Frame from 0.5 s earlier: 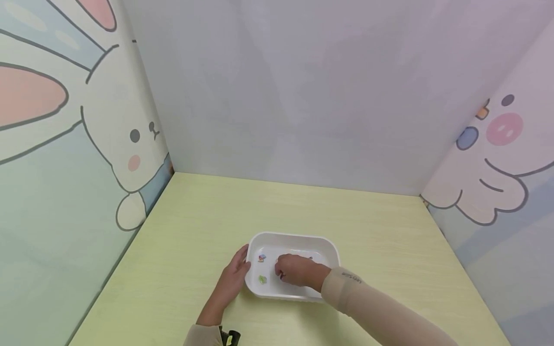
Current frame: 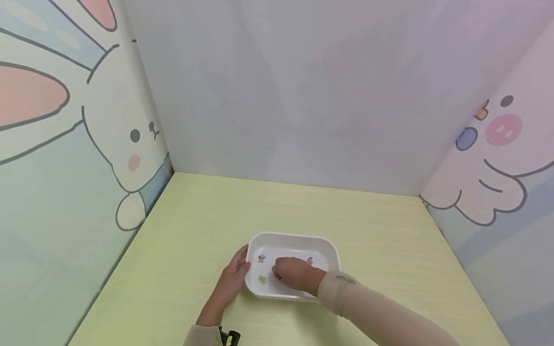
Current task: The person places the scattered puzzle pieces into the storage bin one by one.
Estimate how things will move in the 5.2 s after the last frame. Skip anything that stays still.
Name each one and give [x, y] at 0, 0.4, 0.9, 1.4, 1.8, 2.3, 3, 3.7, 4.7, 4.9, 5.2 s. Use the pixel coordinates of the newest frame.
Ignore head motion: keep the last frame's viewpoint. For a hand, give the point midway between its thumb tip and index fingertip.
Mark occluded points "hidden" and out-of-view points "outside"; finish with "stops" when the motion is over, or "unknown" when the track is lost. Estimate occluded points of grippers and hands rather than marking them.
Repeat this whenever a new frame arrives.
right hand: [280, 284] [280, 281] [287, 270] [305, 257] [325, 253] [348, 264] [351, 293] [348, 303] stops

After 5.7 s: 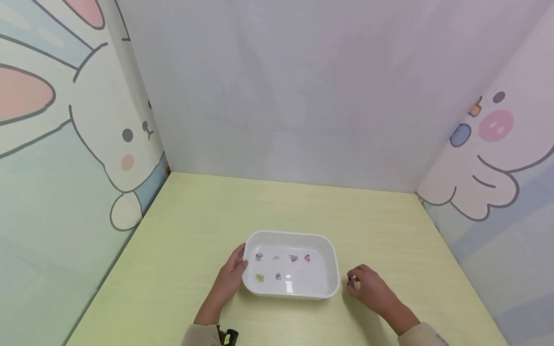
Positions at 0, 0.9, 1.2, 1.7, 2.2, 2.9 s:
pink and purple puzzle piece: [351, 283] [350, 261] [345, 253] [330, 244] [310, 251] [298, 267]
right hand: [350, 287] [349, 266] [344, 259] [329, 250] [310, 260] [297, 276]

